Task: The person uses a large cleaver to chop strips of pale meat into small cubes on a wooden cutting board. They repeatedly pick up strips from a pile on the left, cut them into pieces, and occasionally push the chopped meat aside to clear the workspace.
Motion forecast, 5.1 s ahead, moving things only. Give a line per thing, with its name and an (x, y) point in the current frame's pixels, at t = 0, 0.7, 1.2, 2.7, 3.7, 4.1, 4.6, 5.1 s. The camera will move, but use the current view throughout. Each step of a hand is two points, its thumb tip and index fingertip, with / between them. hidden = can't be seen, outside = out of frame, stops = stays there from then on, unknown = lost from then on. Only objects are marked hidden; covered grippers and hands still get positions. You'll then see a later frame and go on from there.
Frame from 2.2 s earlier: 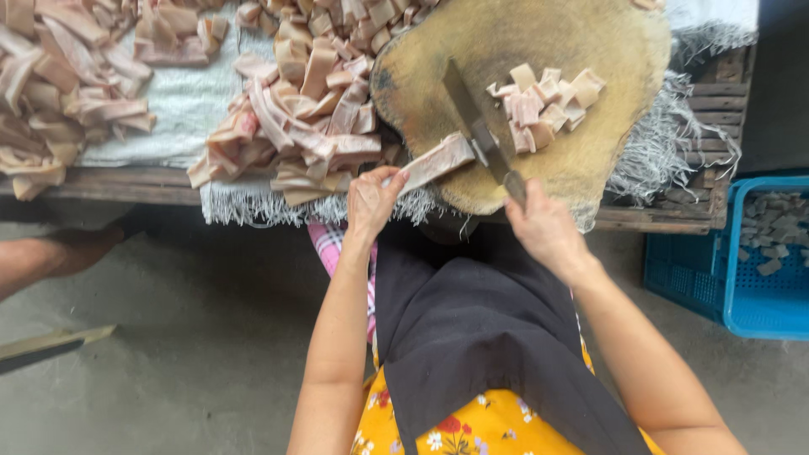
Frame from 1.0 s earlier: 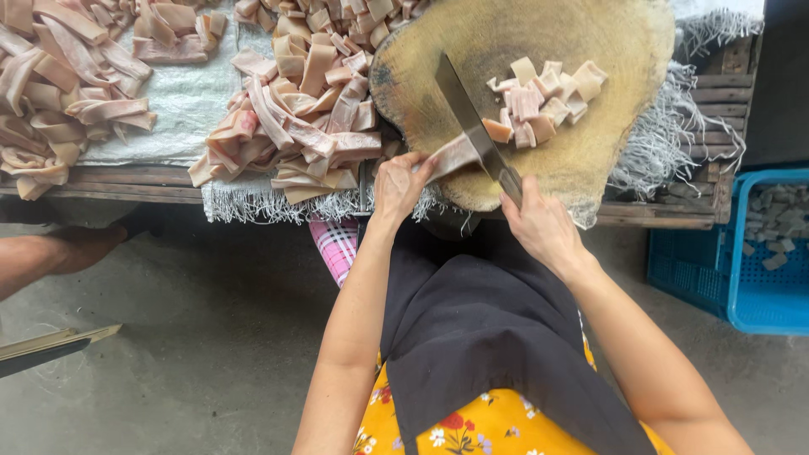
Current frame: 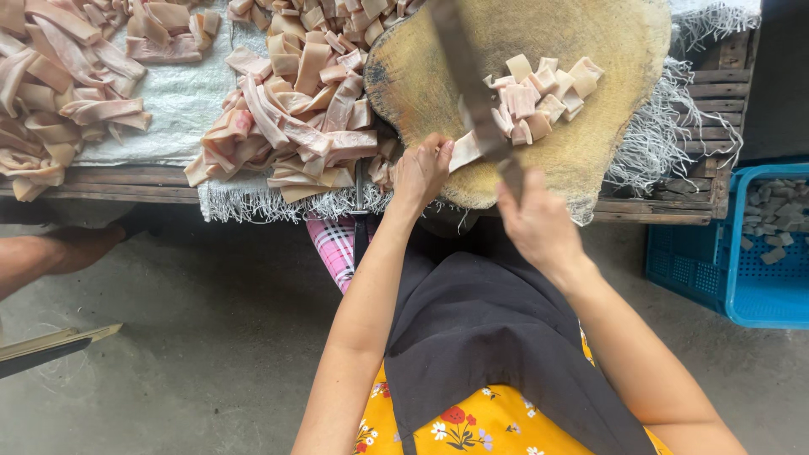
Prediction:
large cleaver: (473, 88) (507, 128) (493, 72) (474, 126) (496, 101) (499, 131) (543, 114) (543, 114)
pale meat strip: (348, 144) (348, 144) (348, 144) (348, 144) (348, 144) (349, 140) (334, 93) (481, 153)
pile of chopped meat cubes: (544, 97) (544, 97) (544, 97) (544, 97) (544, 97) (515, 99) (550, 84) (550, 84)
left hand: (449, 144)/(446, 145) (459, 156)/(448, 141) (452, 155)/(446, 150) (454, 153)/(448, 149) (397, 162)/(394, 136) (339, 149)/(335, 130) (342, 99)/(341, 107) (455, 152)/(440, 125)
right hand: (505, 188)/(524, 172) (531, 200)/(552, 192) (510, 138)/(532, 133) (501, 191)/(522, 180) (520, 193)/(535, 185) (530, 200)/(551, 194) (558, 184)/(579, 183) (556, 187)/(580, 182)

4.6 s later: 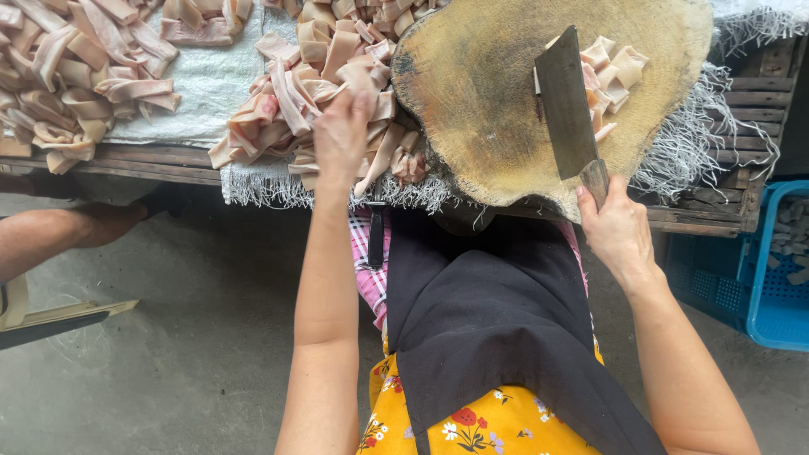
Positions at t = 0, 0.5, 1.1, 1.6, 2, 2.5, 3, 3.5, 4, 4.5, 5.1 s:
large cleaver: (569, 116) (568, 117) (572, 112) (596, 62) (549, 84) (520, 96) (502, 119) (482, 131) (503, 105) (571, 119) (561, 117)
pale meat strip: (359, 86) (502, 153) (483, 146) (490, 142) (482, 148) (480, 154) (481, 159) (480, 161) hidden hidden hidden
pale meat strip: (379, 158) (379, 158) (379, 158) (379, 158) (379, 158) (379, 158) (379, 158) (379, 158) (384, 146) (376, 151) (499, 154)
left hand: (367, 92)/(365, 100) (475, 151)/(462, 123) (454, 145)/(451, 136) (463, 154)/(456, 146) (458, 156)/(455, 148) (467, 160)/(460, 152) (471, 158)/(464, 152) (467, 157)/(461, 145) (377, 157)/(372, 143) (380, 159)/(378, 150) (470, 170)/(472, 147)
right hand: (580, 188)/(601, 189) (577, 191)/(602, 188) (578, 189)/(598, 186) (577, 155)/(596, 148) (565, 165)/(582, 160) (547, 177)/(565, 164) (528, 186)/(549, 180) (512, 200)/(533, 193) (536, 203)/(551, 195) (585, 193)/(597, 197) (571, 194)/(588, 182)

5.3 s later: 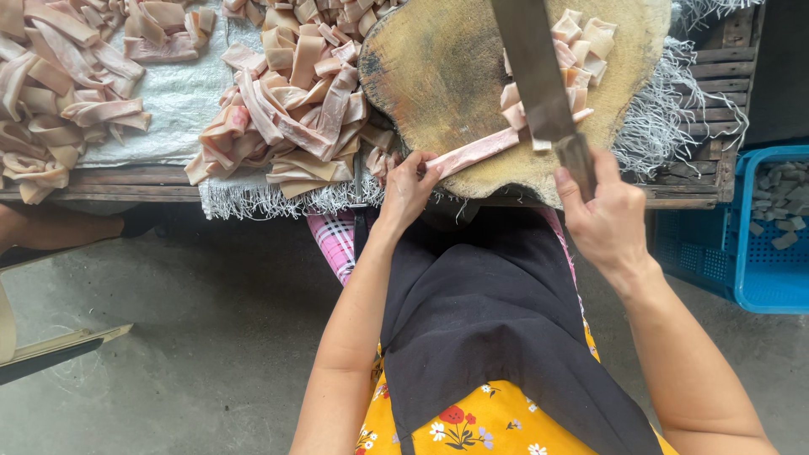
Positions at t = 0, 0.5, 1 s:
large cleaver: (537, 76) (509, 90) (491, 113)
pale meat strip: (471, 153) (471, 153) (450, 164)
right hand: (561, 175)/(581, 152) (536, 171)/(555, 158) (525, 183)/(544, 176)

